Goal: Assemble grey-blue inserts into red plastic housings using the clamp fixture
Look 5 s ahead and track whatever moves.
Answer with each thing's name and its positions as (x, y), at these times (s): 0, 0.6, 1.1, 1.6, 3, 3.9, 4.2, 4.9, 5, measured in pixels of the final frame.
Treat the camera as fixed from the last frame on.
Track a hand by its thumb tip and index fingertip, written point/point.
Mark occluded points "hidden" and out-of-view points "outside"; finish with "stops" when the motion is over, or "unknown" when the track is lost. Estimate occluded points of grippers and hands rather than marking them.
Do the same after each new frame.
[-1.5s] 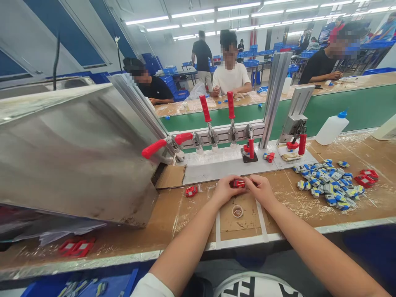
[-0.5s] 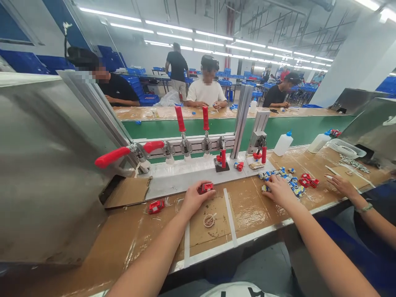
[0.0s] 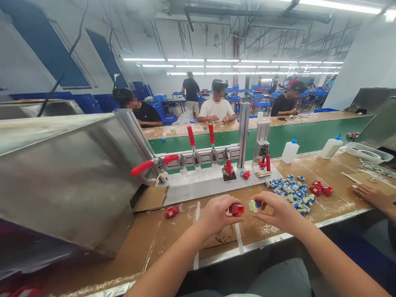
red plastic housing: (236, 210) (257, 206) (272, 198) (269, 179) (262, 161) (261, 164) stops
grey-blue insert: (254, 205) (261, 203) hidden hidden hidden hidden hidden hidden hidden
red housing with insert: (246, 174) (246, 174) (246, 174) hidden hidden (248, 176) (202, 192) (189, 189) (189, 189)
red housing with insert: (262, 164) (262, 164) (262, 164) (262, 164) hidden (276, 166) (255, 171) (198, 187) (198, 187)
left hand: (243, 219)/(240, 206) (255, 207)/(251, 205) (269, 207)/(261, 199) (273, 185)/(269, 179) (265, 165)/(261, 164) (248, 180)/(249, 177) (206, 196)/(207, 189) (174, 214)/(172, 206) (172, 221)/(171, 215)
right hand: (255, 214)/(251, 203) (258, 209)/(256, 207) (264, 199)/(261, 201) (273, 177)/(271, 173) (274, 161)/(271, 156) (276, 166)/(276, 165) unknown

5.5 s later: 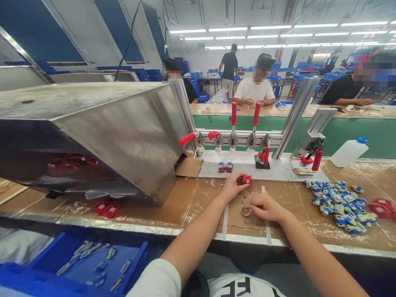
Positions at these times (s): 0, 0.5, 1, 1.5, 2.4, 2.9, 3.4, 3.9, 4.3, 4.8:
thin applicator stick: (249, 205) (257, 182) (254, 181) (256, 184) (249, 207) (256, 183) (255, 183) (257, 185) (252, 206) (247, 208)
right hand: (250, 207)/(262, 210) (261, 178)/(266, 189) (259, 179)/(265, 189) (261, 181)/(270, 191) (249, 206)/(262, 207) (260, 180)/(265, 191) (257, 180)/(262, 192) (261, 182)/(269, 191) (252, 198)/(265, 205) (303, 178)/(308, 181)

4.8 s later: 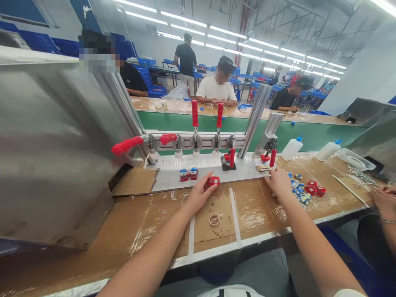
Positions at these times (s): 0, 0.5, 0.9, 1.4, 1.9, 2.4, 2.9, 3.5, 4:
red plastic housing: (213, 181) (213, 183) (215, 185) (218, 189) (222, 187) (221, 163) (228, 161) (228, 157) (228, 157)
grey-blue insert: hidden (234, 186) (227, 186) (225, 189) hidden hidden hidden hidden hidden
red-handled toggle clamp with black base: (232, 158) (232, 158) (232, 158) (232, 158) (232, 158) (232, 157) (238, 148) (237, 146) (237, 150)
left hand: (216, 186)/(213, 175) (215, 188)/(215, 175) (215, 190)/(218, 178) (219, 195)/(221, 183) (224, 194)/(225, 180) (224, 168)/(221, 162) (233, 163)/(231, 159) (230, 158)/(228, 155) (231, 158)/(229, 157)
right hand: (264, 176)/(268, 177) (236, 190)/(234, 187) (227, 192)/(226, 190) (224, 195)/(224, 196) (222, 187)/(219, 186) (236, 157)/(237, 162) (240, 155)/(238, 151) (240, 152)/(234, 150) (238, 158)/(234, 161)

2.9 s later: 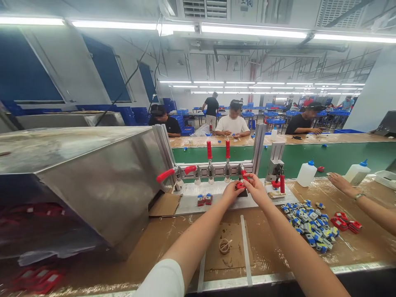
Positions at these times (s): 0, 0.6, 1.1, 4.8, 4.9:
bunch of red housings: (346, 223) (346, 223) (346, 223) (295, 211) (262, 222)
bunch of red housings: (38, 279) (38, 279) (38, 279) (203, 221) (204, 221)
red-handled toggle clamp with black base: (244, 174) (243, 172) (243, 176) (243, 184) (243, 184)
left hand: (244, 189)/(243, 184) (242, 183)/(241, 181) (242, 184)/(241, 183) (206, 225)/(204, 215) (208, 224)/(206, 215)
right hand: (244, 180)/(245, 176) (244, 177)/(241, 176) (243, 182)/(241, 186) (291, 217)/(292, 207) (259, 226)/(260, 216)

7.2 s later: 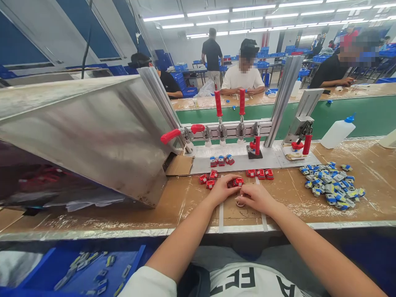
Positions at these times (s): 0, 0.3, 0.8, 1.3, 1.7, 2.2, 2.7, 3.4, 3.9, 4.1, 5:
thin applicator stick: (239, 198) (240, 200) (247, 180) (244, 180) (246, 179) (245, 181) (242, 195) (241, 197) (245, 179) (244, 179) (249, 181)
right hand: (237, 198)/(244, 200) (238, 203)/(248, 206) (251, 175)/(258, 187) (250, 176)/(257, 187) (250, 179)/(261, 189) (248, 178)/(255, 189) (244, 190)/(256, 199) (241, 193)/(252, 201) (248, 177)/(256, 188) (248, 177)/(256, 188) (252, 179)/(261, 189)

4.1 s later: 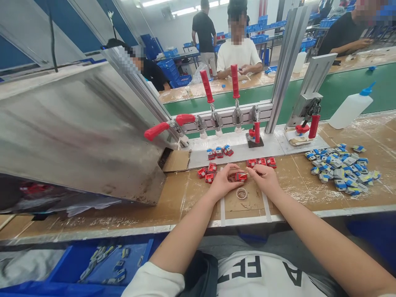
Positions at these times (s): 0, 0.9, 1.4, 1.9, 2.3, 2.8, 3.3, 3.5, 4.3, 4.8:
red plastic housing: (251, 133) (251, 133) (251, 133) (251, 133) (251, 133) (251, 133) (251, 133) (251, 133) (251, 133) (270, 141)
thin applicator stick: (243, 171) (249, 172) (242, 191) stops
red plastic housing: (239, 177) (239, 175) (232, 168) (231, 168) (237, 181) (251, 192) (262, 179) (257, 166) (247, 140) (252, 133)
grey-blue insert: hidden hidden hidden (307, 156) (271, 171) (267, 186) (268, 174) hidden hidden hidden
red-handled toggle clamp with black base: (257, 132) (257, 132) (257, 132) (257, 132) (257, 132) (257, 132) (257, 132) (257, 132) (261, 130) (263, 116)
left hand: (244, 184)/(239, 170) (244, 183)/(239, 171) (237, 173)/(234, 166) (236, 173)/(232, 163) (243, 189)/(237, 173) (259, 202)/(254, 175) (263, 186)/(268, 166) (274, 173)/(289, 163) (251, 145)/(248, 141) (255, 137)/(252, 132)
right hand: (247, 169)/(257, 180) (253, 170)/(263, 181) (249, 188)/(256, 187) (305, 159)/(309, 158) (271, 180)/(265, 166) (265, 198)/(262, 183) (264, 186)/(262, 167) (269, 169)/(268, 158) (264, 127)/(265, 132) (264, 118)/(262, 116)

